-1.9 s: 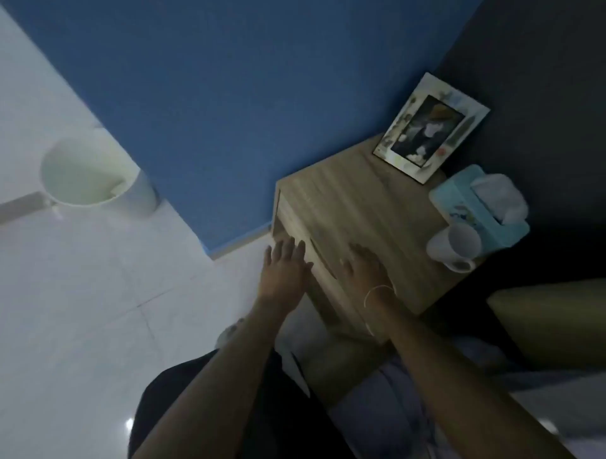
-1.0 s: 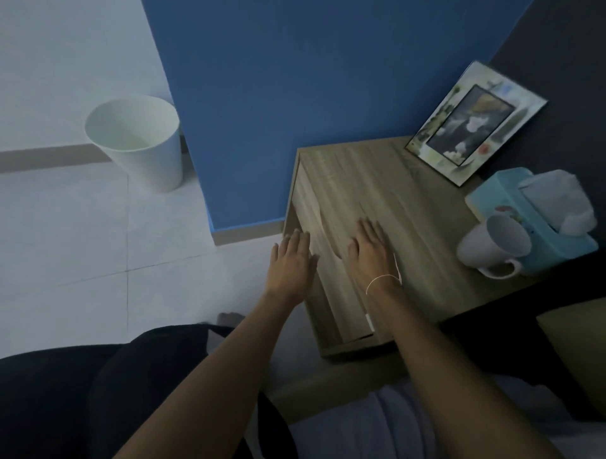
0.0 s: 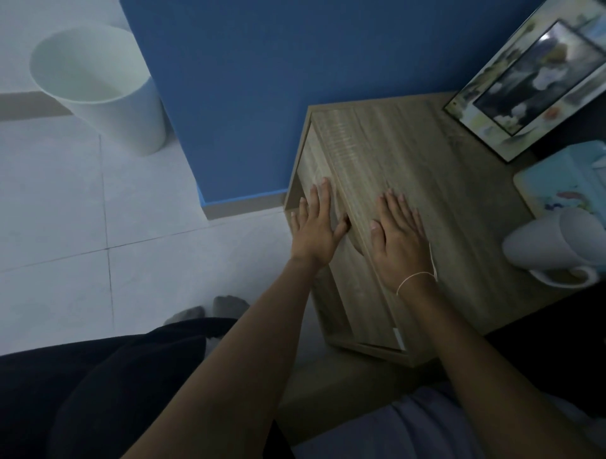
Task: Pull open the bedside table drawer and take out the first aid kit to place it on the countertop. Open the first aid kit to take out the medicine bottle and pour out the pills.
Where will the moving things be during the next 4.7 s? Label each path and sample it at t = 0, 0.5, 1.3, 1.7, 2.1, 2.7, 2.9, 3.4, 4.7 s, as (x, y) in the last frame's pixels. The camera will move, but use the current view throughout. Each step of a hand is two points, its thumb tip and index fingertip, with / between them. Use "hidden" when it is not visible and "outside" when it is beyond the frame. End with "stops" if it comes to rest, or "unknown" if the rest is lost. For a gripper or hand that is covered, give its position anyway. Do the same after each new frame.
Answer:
wooden drawer: (346, 256) (339, 250) (305, 253) (291, 256) (287, 263) stops
clear first aid box with blue handle: hidden hidden (312, 298) (312, 298) (312, 298) (283, 285) (288, 278) (414, 195) (582, 49)
round pink bottle cap: hidden hidden hidden (307, 283) (307, 283) (307, 283) (307, 283) (349, 194) hidden
left hand: (348, 216)/(323, 181) (344, 218)/(315, 184) (275, 205)/(272, 173) (238, 212)/(233, 181) (224, 213)/(216, 182) (309, 238)/(286, 216) (308, 234)/(286, 212) (328, 121)/(291, 102) (398, 136)/(404, 104)
right hand: (376, 222)/(384, 194) (377, 221)/(384, 194) (354, 231)/(379, 200) (355, 230)/(366, 205) (359, 232)/(366, 209) (275, 292)/(313, 266) (279, 290)/(309, 267) (324, 207)/(347, 200) (455, 171)/(477, 149)

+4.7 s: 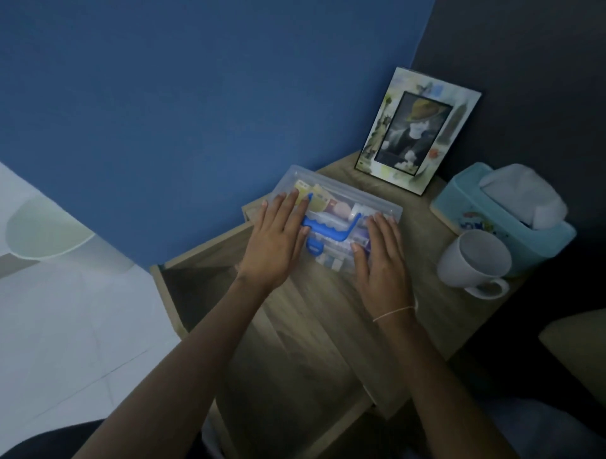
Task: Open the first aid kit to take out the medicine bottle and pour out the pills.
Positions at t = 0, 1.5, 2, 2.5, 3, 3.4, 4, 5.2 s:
clear first aid box with blue handle: (333, 220) (335, 200) (337, 204) (344, 206) (341, 211) (339, 211) stops
left hand: (305, 227)/(303, 199) (324, 233)/(318, 228) (293, 228)/(277, 197) (301, 170)/(281, 130) (305, 166)/(287, 140) (283, 200)/(277, 184) (324, 219)/(327, 204) (345, 184)/(347, 177)
right hand: (357, 242)/(371, 216) (364, 233)/(375, 201) (369, 237)/(399, 205) (393, 172)/(428, 137) (375, 171)/(414, 148) (404, 189)/(408, 178) (359, 285)/(391, 258) (363, 275)/(389, 254)

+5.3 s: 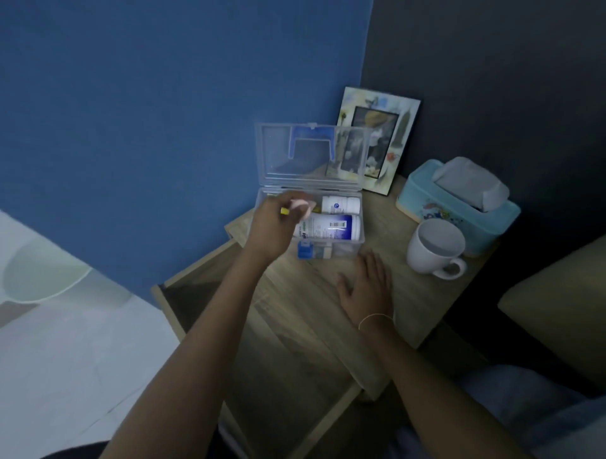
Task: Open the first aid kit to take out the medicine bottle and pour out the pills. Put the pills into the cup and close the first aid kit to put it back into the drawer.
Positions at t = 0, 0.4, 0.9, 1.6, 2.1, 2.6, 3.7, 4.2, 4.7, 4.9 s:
round pink bottle cap: (300, 206) (320, 302) (334, 315) (349, 299) (355, 295) (330, 305) (342, 311) (339, 312) (339, 317) (339, 318)
small clear pill bottle: hidden (321, 312) (337, 323) (351, 307) (358, 306) (362, 321) (367, 328) (365, 326) (362, 331) (361, 331)
left hand: (305, 204)/(310, 200) (332, 321)/(323, 294) (341, 327)/(345, 302) (351, 307)/(362, 287) (357, 307)/(360, 289) (336, 314)/(331, 294) (346, 321)/(339, 305) (342, 322)/(336, 301) (339, 333)/(340, 314) (331, 306)/(330, 289)
right hand: (341, 273)/(360, 252) (323, 314)/(318, 309) (346, 315)/(327, 312) (358, 297)/(342, 298) (364, 301)/(351, 295) (353, 331)/(360, 312) (365, 323)/(365, 322) (362, 332)/(370, 316) (357, 339)/(370, 319) (387, 297)/(403, 279)

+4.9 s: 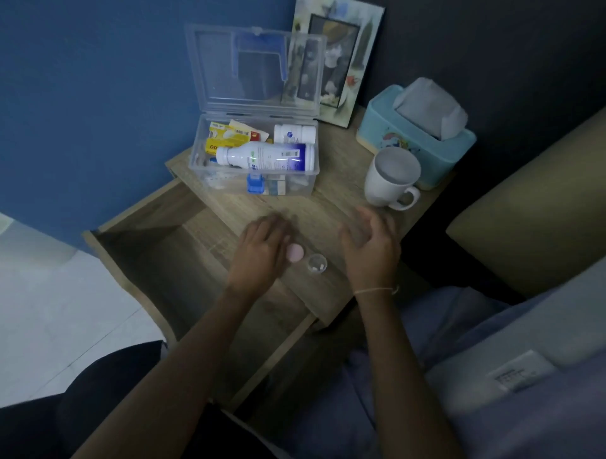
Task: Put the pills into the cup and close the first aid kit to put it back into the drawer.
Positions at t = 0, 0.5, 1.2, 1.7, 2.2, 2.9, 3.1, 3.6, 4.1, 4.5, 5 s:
clear first aid box with blue handle: (256, 150) (256, 150) (256, 150) (256, 150) (256, 150) (267, 157) (267, 157) (258, 152) (262, 155) (259, 156) (256, 157)
white mug: (393, 177) (391, 176) (350, 216) (352, 222) (346, 224) stops
left hand: (285, 241)/(284, 224) (274, 234)/(277, 209) (277, 236)/(271, 211) (277, 237)/(269, 210) (252, 238)/(244, 213) (215, 126)/(195, 117) (212, 118)/(195, 110) (151, 33)/(179, 45) (225, 162)/(199, 129) (222, 172)/(186, 141) (252, 193)/(243, 187)
right hand: (340, 226)/(356, 208) (376, 193)/(420, 172) (333, 235)/(377, 212) (334, 243)/(377, 219) (313, 231)/(335, 201) (290, 107)/(315, 96) (305, 89)/(310, 91) (322, 89)/(313, 101) (282, 150)/(307, 118) (288, 154)/(293, 122) (287, 171)/(287, 137)

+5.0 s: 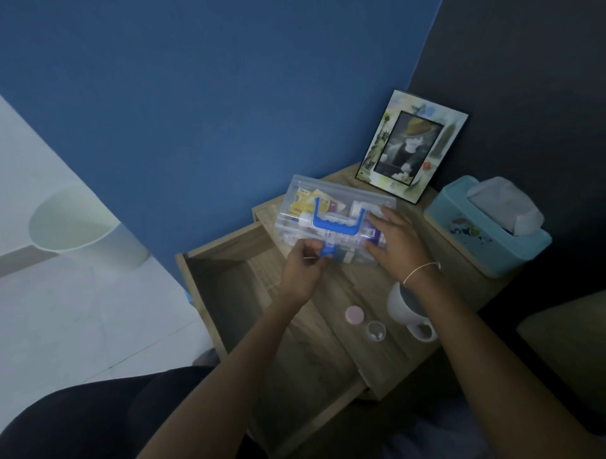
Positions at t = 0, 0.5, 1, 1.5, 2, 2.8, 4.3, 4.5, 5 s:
clear first aid box with blue handle: (335, 221) (332, 219) (333, 217) (338, 217) (339, 216) (308, 221) (275, 306) (267, 306) (263, 312)
left hand: (330, 253)/(322, 246) (326, 242)/(316, 243) (329, 243)/(327, 251) (331, 246)/(312, 198) (330, 238)/(309, 197) (277, 197)/(252, 178) (250, 290)/(244, 259) (256, 295)/(249, 266) (256, 305)/(250, 277)
right hand: (365, 239)/(369, 210) (356, 248)/(364, 204) (358, 248)/(363, 202) (361, 249)/(361, 203) (355, 239)/(358, 205) (329, 218)/(362, 195) (267, 355)/(298, 315) (271, 336)/(286, 304) (268, 342)/(286, 311)

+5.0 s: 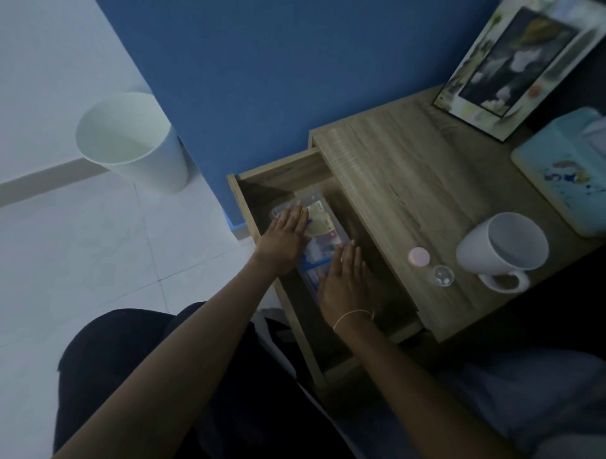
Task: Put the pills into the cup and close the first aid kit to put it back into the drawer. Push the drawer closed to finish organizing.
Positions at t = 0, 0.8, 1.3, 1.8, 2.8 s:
wooden drawer: (311, 268) (317, 266) (336, 257) (356, 248) (352, 247)
left hand: (310, 235)/(304, 206) (270, 203)/(236, 187) (286, 189)/(284, 183) (326, 198)/(328, 182) (331, 206)/(329, 171)
right hand: (320, 274)/(341, 245) (358, 189)/(366, 166) (359, 187)/(368, 166) stops

